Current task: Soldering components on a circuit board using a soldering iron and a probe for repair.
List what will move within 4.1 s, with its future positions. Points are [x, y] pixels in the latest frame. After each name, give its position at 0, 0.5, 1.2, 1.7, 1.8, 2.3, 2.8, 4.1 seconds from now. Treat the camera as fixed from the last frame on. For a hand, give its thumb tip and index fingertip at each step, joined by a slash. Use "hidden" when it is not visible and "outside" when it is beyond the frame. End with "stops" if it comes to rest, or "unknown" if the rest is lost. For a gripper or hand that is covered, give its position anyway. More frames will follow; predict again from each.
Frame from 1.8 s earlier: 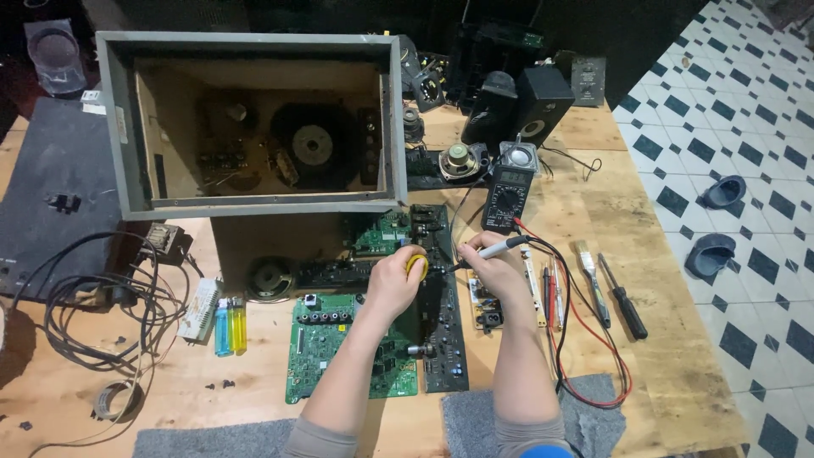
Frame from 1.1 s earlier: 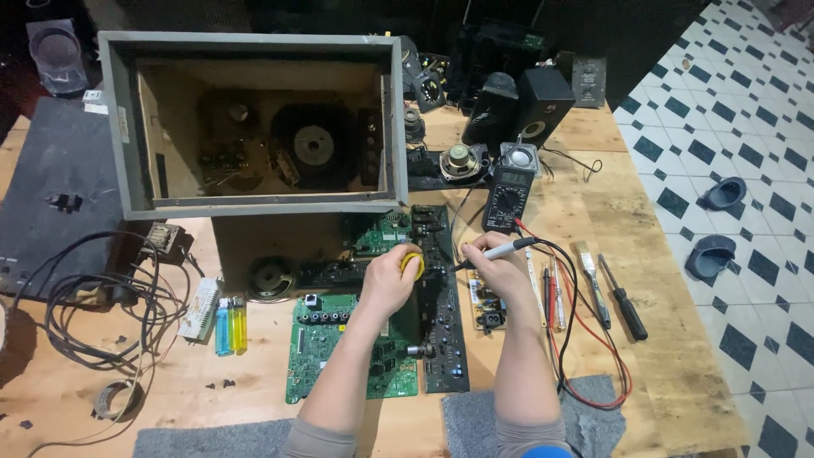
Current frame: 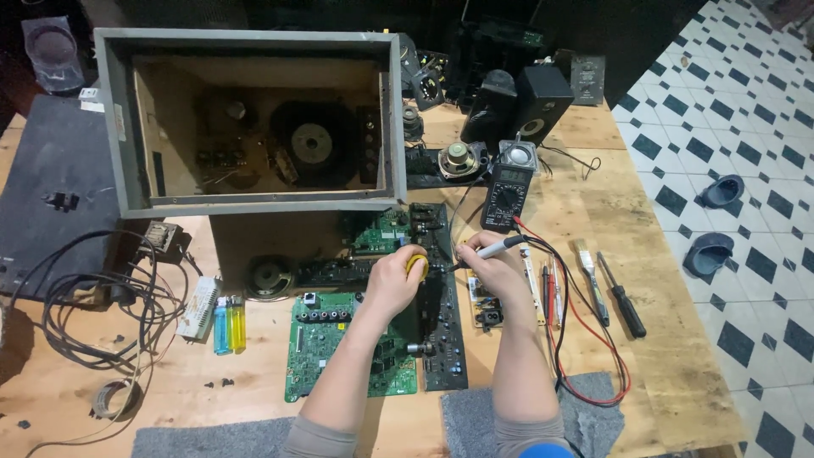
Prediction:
yellow solder wire spool: [417, 265] [407, 262] [402, 261] [403, 262] [400, 261] [403, 260] [396, 259] [403, 265]
left hand: [421, 263]/[426, 255] [409, 257]/[415, 250] [403, 258]/[410, 250] [402, 256]/[411, 249] [400, 255]/[407, 248] [402, 257]/[410, 250] [396, 257]/[404, 248] [407, 259]/[414, 251]
right hand: [457, 248]/[466, 258] [456, 248]/[465, 259] [456, 249]/[464, 260] [454, 249]/[463, 258] [456, 248]/[465, 259] [461, 244]/[468, 253] [464, 243]/[470, 253] [440, 252]/[448, 258]

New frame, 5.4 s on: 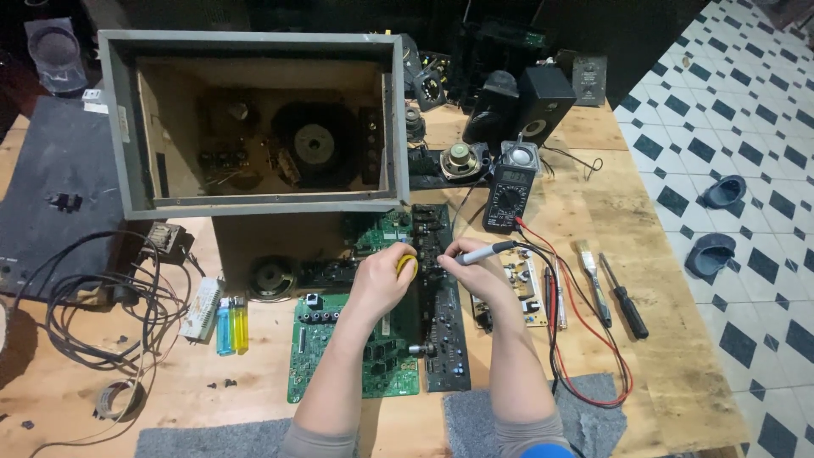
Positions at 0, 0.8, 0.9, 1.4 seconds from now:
soldering iron with light grey handle: [478, 254] [476, 257] [476, 256] [499, 278]
left hand: [411, 263]/[417, 257] [412, 264]/[418, 260] [413, 264]/[420, 259] [447, 277]/[454, 273]
right hand: [439, 260]/[444, 265] [440, 264]/[444, 268] [440, 264]/[443, 267] [444, 278]/[435, 259]

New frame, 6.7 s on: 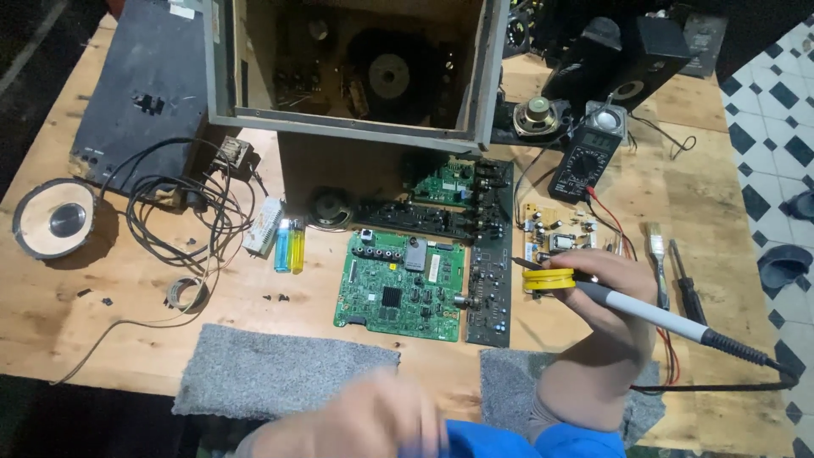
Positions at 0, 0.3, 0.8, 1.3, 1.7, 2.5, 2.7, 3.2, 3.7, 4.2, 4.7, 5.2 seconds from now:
soldering iron with light grey handle: [642, 312] [645, 311] [639, 310] [628, 308] [618, 306] [542, 301] [541, 289] [536, 260] [606, 271] [530, 287] [537, 290] [606, 273]
yellow solder wire spool: [547, 279] [548, 278] [544, 279] [536, 278] [531, 277] [473, 289] [465, 265] [445, 257] [436, 262] [458, 297] [451, 289] [435, 264]
left hand: outside/[413, 447] [402, 341]/[374, 328] [398, 339]/[371, 321] [401, 344]/[374, 328] [398, 338]/[385, 338] [492, 308]/[486, 267] [474, 266]/[470, 246] [442, 257]/[448, 242] [428, 257]/[436, 245] [455, 289]/[460, 275] [447, 284]/[453, 270] [436, 261]/[439, 247]
right hand: [561, 286]/[552, 261] [564, 287]/[554, 261] [559, 286]/[549, 260] [548, 285]/[542, 261] [543, 283]/[535, 262] [483, 291]/[473, 277] [483, 276]/[476, 255] [499, 242]/[493, 241] [563, 238]/[555, 246] [470, 277]/[474, 259] [476, 270]/[480, 271] [557, 240]/[562, 243]

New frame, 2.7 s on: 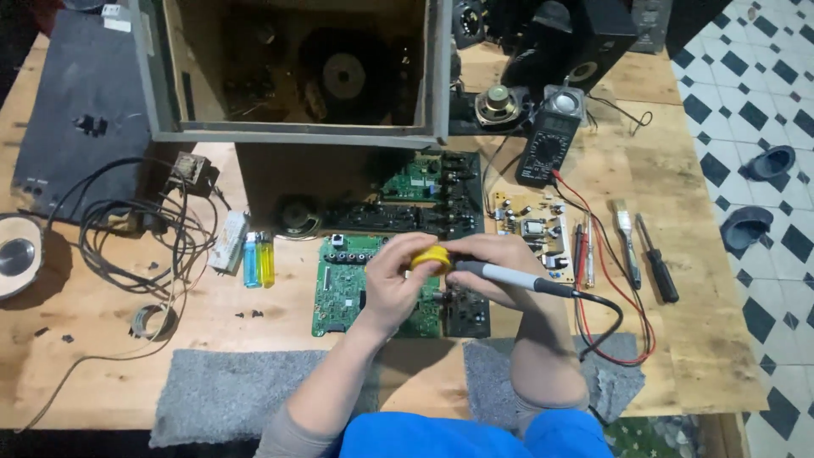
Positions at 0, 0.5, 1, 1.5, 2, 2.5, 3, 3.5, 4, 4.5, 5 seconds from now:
soldering iron with light grey handle: [506, 276] [501, 247] [571, 250] [501, 275] [507, 277] [572, 252] [543, 260] [529, 262] [525, 263] [525, 262] [552, 261]
yellow solder wire spool: [431, 261] [413, 255] [406, 261] [433, 293] [425, 286] [406, 262] [427, 254] [431, 243] [431, 245] [431, 245] [449, 251]
left hand: [440, 261]/[434, 241] [410, 255]/[414, 240] [398, 257]/[404, 244] [429, 285]/[433, 270] [421, 281]/[425, 267] [407, 260]/[408, 245] [429, 250]/[432, 242] [429, 240]/[436, 235] [431, 242]/[436, 236] [430, 243]/[436, 236] [448, 249]/[454, 242]
right hand: [449, 270]/[440, 249] [464, 234]/[458, 234] [527, 223]/[521, 231] [441, 272]/[444, 253] [447, 264]/[451, 265] [523, 226]/[528, 228] [500, 245]/[509, 244] [491, 242]/[501, 241] [488, 244]/[496, 240] [488, 244]/[495, 242] [515, 237]/[521, 240]

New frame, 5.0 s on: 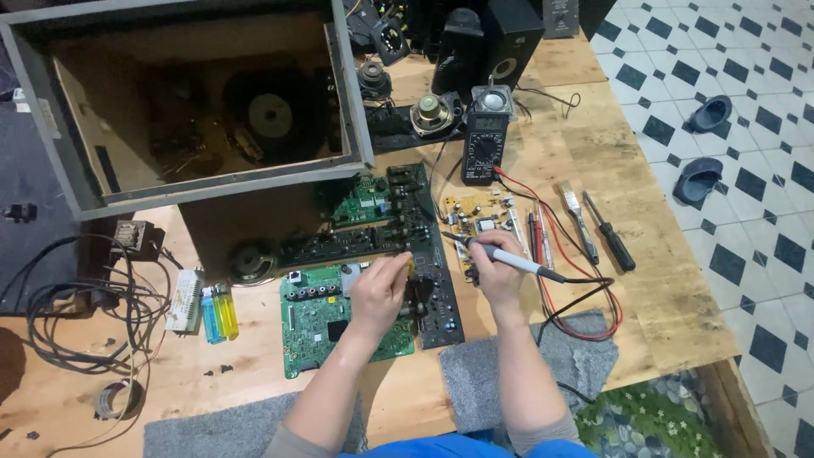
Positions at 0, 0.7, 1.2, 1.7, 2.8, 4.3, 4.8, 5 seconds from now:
soldering iron with light grey handle: [510, 260] [500, 260] [502, 261] [505, 262] [501, 267] [495, 281] [473, 289] [477, 287]
yellow solder wire spool: [408, 267] [413, 264] [413, 262] [409, 266] [391, 291] stops
left hand: [407, 266]/[412, 258] [411, 262]/[416, 253] [410, 262]/[416, 253] [407, 266]/[411, 257] [397, 284]/[400, 277] stops
right hand: [471, 242]/[477, 244] [465, 244]/[471, 244] [465, 244]/[470, 243] [465, 244]/[471, 243] [464, 253]/[470, 262] [456, 263]/[459, 272] [439, 267]/[444, 278] [440, 269]/[447, 279]

